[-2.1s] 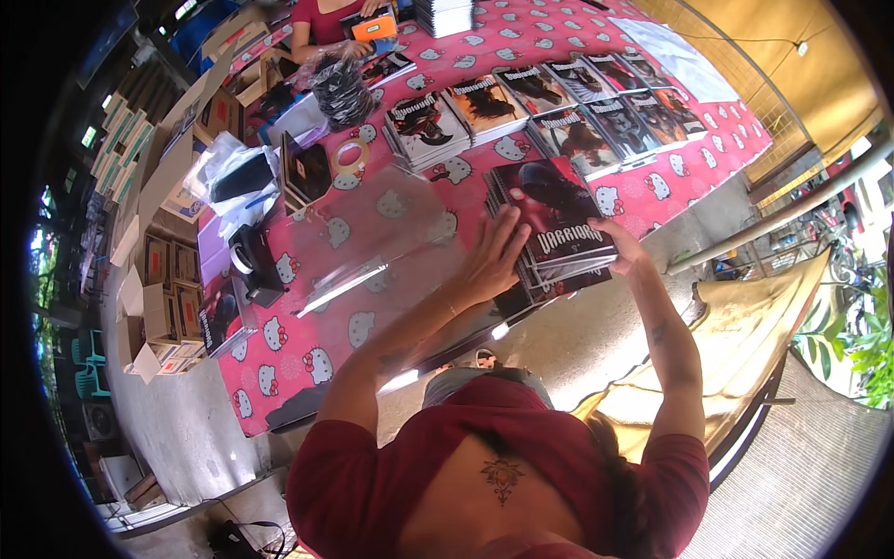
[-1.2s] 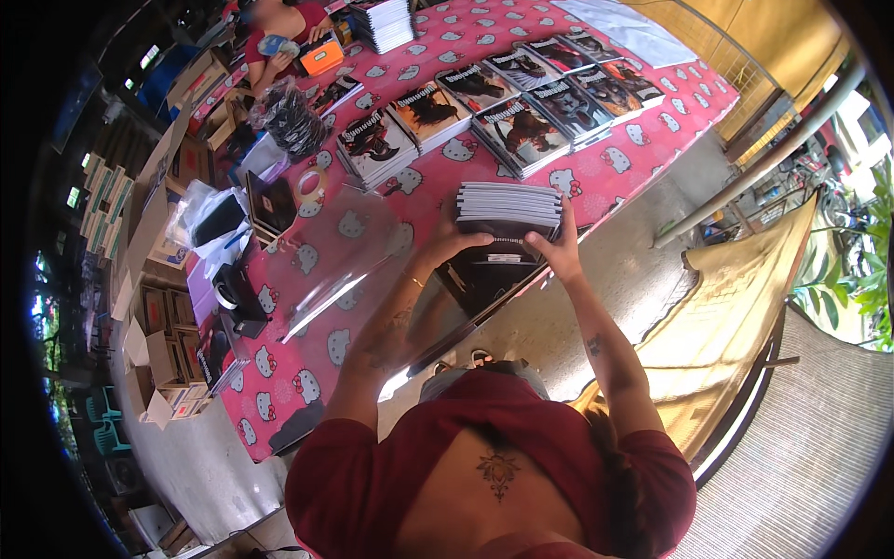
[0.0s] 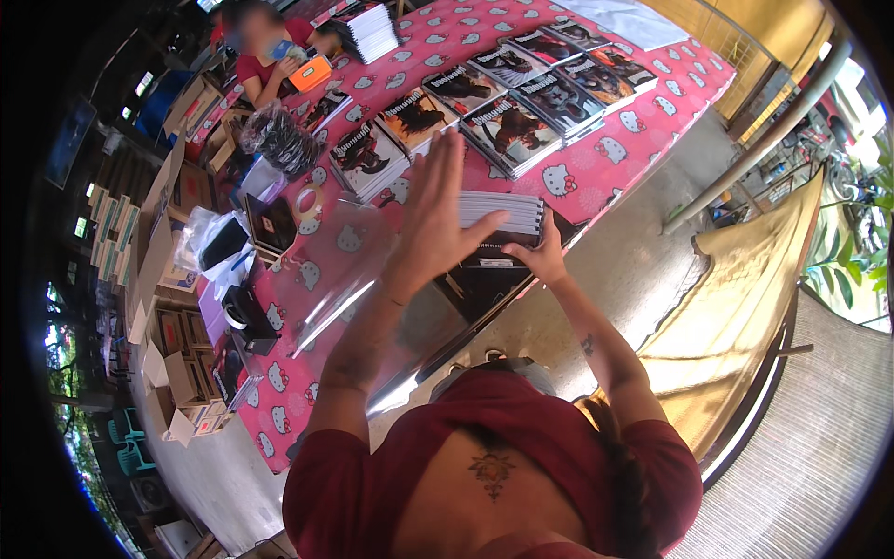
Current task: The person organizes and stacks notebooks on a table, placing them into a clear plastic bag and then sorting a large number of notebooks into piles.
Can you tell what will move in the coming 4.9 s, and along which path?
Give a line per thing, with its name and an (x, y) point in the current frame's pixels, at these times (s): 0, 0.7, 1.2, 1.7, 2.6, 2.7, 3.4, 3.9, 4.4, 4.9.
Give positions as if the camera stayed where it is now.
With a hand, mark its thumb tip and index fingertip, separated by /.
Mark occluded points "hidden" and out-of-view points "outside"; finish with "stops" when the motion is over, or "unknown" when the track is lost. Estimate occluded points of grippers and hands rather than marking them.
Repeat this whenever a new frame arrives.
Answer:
stack of spiral notebooks: (500, 231) (489, 234) (360, 312) (351, 304) stops
clear plastic wrapping sheet: (349, 289) (349, 289) (349, 289) (349, 289) (349, 289) (349, 289) (357, 328) (351, 308) (345, 304) (333, 302)
left hand: (504, 218)/(458, 136) (491, 249)/(467, 202) (334, 318)/(343, 325) (311, 317)/(322, 322) (322, 321)/(317, 323) (319, 337)/(317, 343) (363, 386)/(360, 382) (309, 337)/(316, 337) (302, 336)/(309, 336) (283, 286)/(282, 281)
right hand: (500, 249)/(528, 206) (501, 242)/(510, 194) (374, 286)/(385, 292) (379, 271)/(382, 268) (379, 274)/(381, 272) (399, 294)/(400, 281) (417, 340)/(409, 329) (392, 261)/(394, 267) (394, 256)/(397, 258) (355, 360)/(337, 335)

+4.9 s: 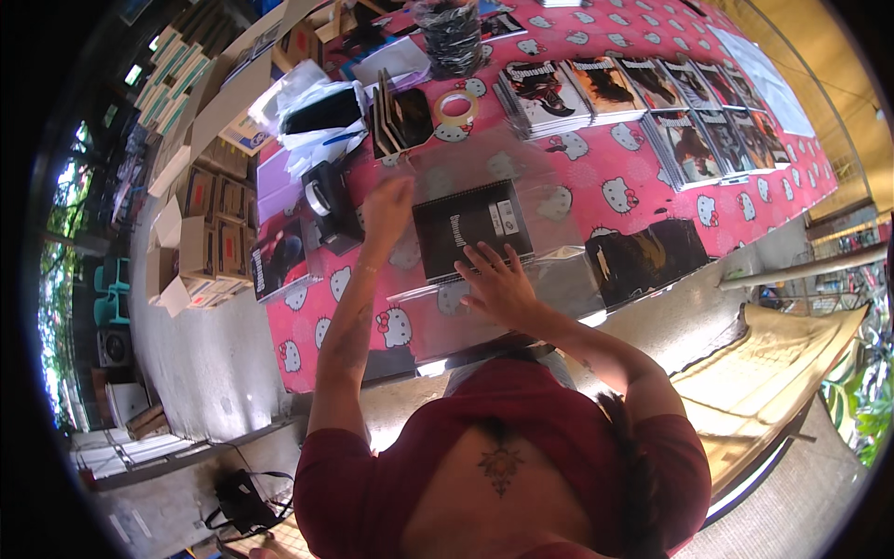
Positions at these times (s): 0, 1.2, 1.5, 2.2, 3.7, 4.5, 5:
stack of spiral notebooks: (472, 232) (472, 232) (466, 230) (463, 235) (475, 226) (461, 229) (456, 222)
clear plastic wrapping sheet: (472, 226) (475, 214) (470, 216) (466, 235) (475, 226) (462, 231) (451, 218)
left hand: (411, 184)/(408, 178) (454, 159)/(452, 151) (447, 180)/(447, 174) (467, 247)/(469, 235) (345, 244)/(343, 255) (511, 264)/(497, 253) (388, 230)/(372, 197)
right hand: (467, 299)/(460, 265) (476, 297)/(461, 267) (469, 294)/(458, 262) (517, 226)/(512, 206) (507, 268)/(501, 233) (473, 201)/(473, 184) (489, 163)/(465, 136)

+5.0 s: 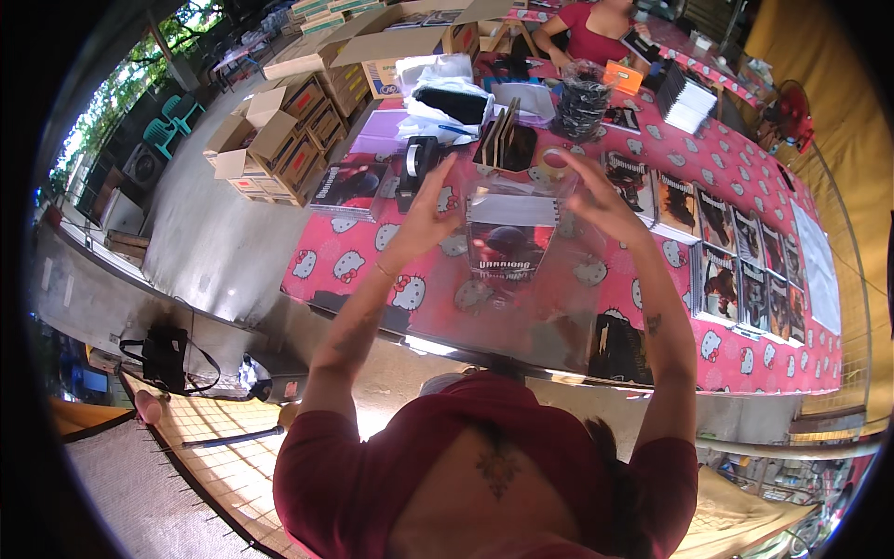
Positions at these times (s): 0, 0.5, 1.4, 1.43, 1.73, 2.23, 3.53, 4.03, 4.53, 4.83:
clear plastic wrapping sheet: (510, 229) (504, 221) (499, 218) (500, 217) (509, 218) (511, 210) (507, 214) stops
left hand: (463, 205)/(467, 174) (406, 187)/(405, 188) (469, 177)/(475, 166) (470, 179)/(474, 171) (499, 183)/(504, 178) (490, 183)/(495, 176) (491, 194)/(501, 188) (493, 229)/(499, 198) (500, 206)/(494, 183) (512, 167)/(511, 173)
right hand: (564, 198)/(556, 173) (495, 211)/(500, 183) (479, 219)/(494, 198) (490, 228)/(498, 202) (548, 239)/(565, 193) (543, 235)/(547, 203) (524, 174)/(516, 157) (528, 232)/(526, 206) (527, 211)/(528, 193) (528, 207)/(526, 195)

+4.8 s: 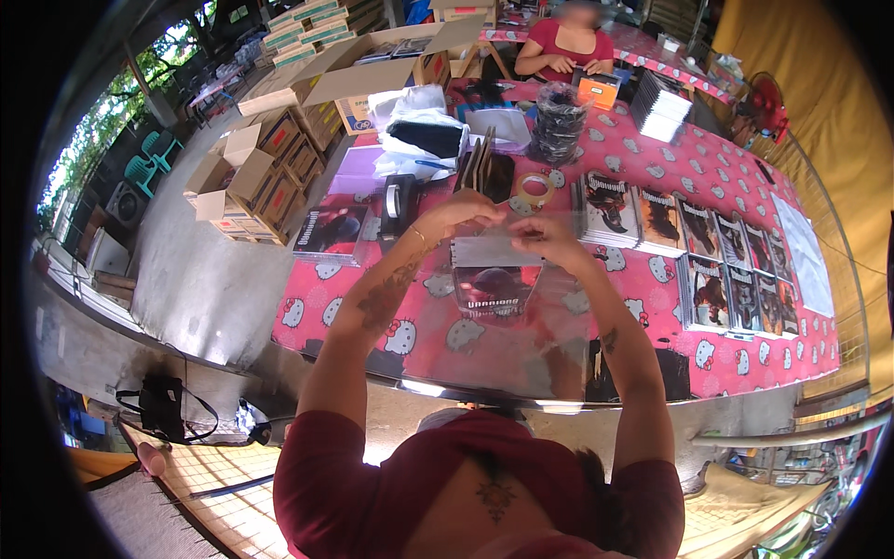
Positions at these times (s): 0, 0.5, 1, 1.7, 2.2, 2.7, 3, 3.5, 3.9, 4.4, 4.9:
stack of spiral notebooks: (496, 270) (499, 271) (494, 272) (501, 274) (541, 252) (525, 274) (509, 280) (509, 281) (512, 279) (517, 288) (527, 287)
clear plastic wrapping sheet: (496, 259) (501, 261) (495, 263) (503, 266) (541, 252) (525, 260) (509, 270) (510, 271) (514, 267) (521, 275) (529, 279)
left hand: (497, 204)/(496, 208) (386, 222)/(389, 225) (431, 227)/(425, 222) (518, 256)/(513, 215) (510, 272)/(494, 236) (489, 229)/(488, 217) (385, 225)/(383, 224) (390, 237)/(385, 234) (487, 229)/(494, 221) (531, 248)/(537, 245) (528, 268)/(536, 248)
right hand: (516, 244)/(513, 230) (517, 240)/(515, 230) (518, 241)/(517, 230) (525, 242)/(539, 210) (540, 296)/(520, 286) (568, 246)/(562, 233) (509, 257)/(516, 234) (478, 264)/(491, 230) (487, 265)/(496, 232) (535, 309)/(528, 273) (544, 233)/(547, 220)

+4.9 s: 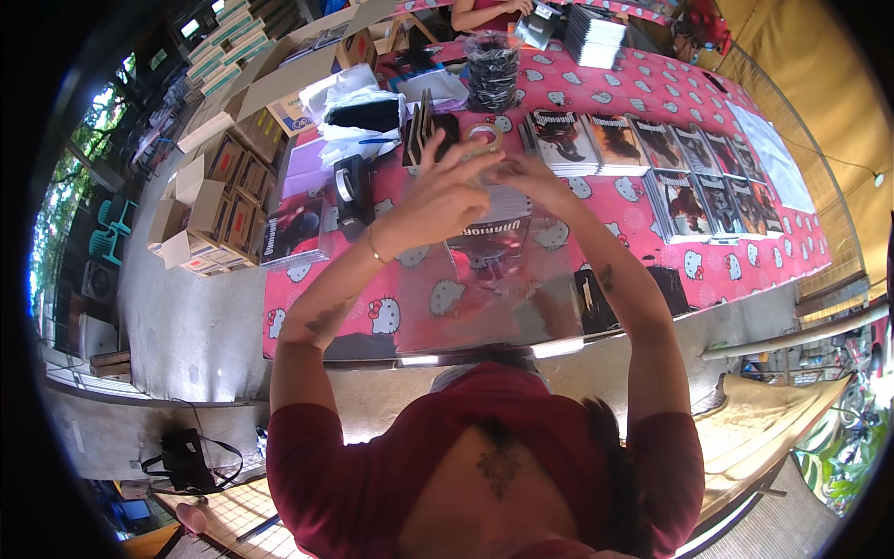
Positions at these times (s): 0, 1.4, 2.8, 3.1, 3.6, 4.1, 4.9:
stack of spiral notebooks: (487, 235) (476, 224) (477, 226) (464, 218) (273, 233) (278, 238) (363, 206)
clear plastic wrapping sheet: (487, 226) (475, 215) (477, 222) (464, 218) (273, 233) (278, 238) (363, 206)
left hand: (481, 214)/(484, 192) (471, 194)/(466, 195) (453, 202)/(461, 204) (449, 256)/(439, 223) (264, 245)/(264, 252) (260, 245)/(262, 268) (749, 286)/(742, 258)
right hand: (491, 177)/(491, 165) (489, 201)/(486, 188) (485, 204)/(486, 176) (499, 228)/(507, 198) (526, 229)/(522, 220) (634, 292)/(626, 291) (753, 249)/(726, 233)

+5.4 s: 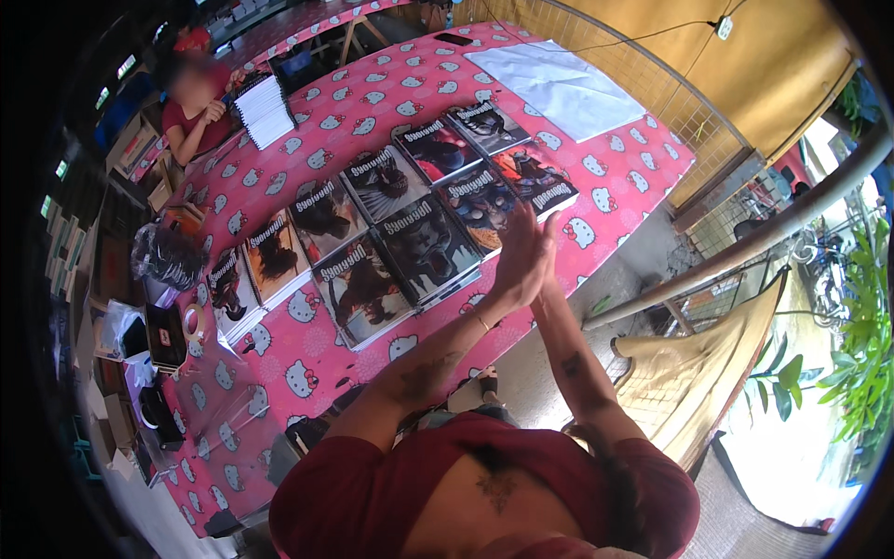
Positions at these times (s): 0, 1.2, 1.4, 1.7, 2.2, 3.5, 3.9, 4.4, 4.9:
notebook with fiery red cover: (535, 176) (387, 250) (327, 367) (334, 381) (334, 381) hidden hidden hidden hidden
notebook with blue and gold bearded warrior cover: (485, 207) (300, 395) (294, 414) (299, 403) (299, 403) hidden hidden hidden hidden
notebook with dark blue knight cover: (426, 246) (426, 246) (426, 246) (418, 246) (435, 254) (329, 376) stops
notebook with red-caped archer cover: (360, 289) (360, 289) (360, 289) (360, 289) (220, 385) (309, 398) hidden hidden hidden
notebook with white Spartan cover: (230, 289) (230, 289) (230, 289) (230, 289) (230, 289) (196, 282) (266, 382) (310, 396) (310, 396)
notebook with orange warrior cover: (274, 254) (274, 254) (274, 254) (274, 254) (274, 254) (264, 265) (305, 382) hidden hidden
notebook with dark brown warrior cover: (326, 219) (326, 219) (326, 219) (326, 219) (326, 219) (326, 219) (326, 219) (321, 222) (189, 308)
notebook with gray winged warrior cover: (383, 183) (383, 183) (383, 183) (383, 183) (383, 183) (383, 183) (383, 183) (380, 184) (329, 227)
left hand: (543, 224)/(520, 200) (238, 375)/(254, 376) (259, 369)/(260, 381) (326, 323)/(307, 324) (198, 382)/(175, 372) (176, 290)/(166, 265) (213, 357)/(216, 357) (322, 246)/(305, 248) (145, 318)/(127, 307)
right hand: (555, 214)/(520, 201) (434, 253)/(410, 234) (353, 359)/(332, 366) (386, 271)/(392, 249) (445, 250)/(446, 210) (280, 276)/(268, 265) (348, 413)/(339, 409) (390, 200)/(408, 163) (363, 252)/(345, 205)

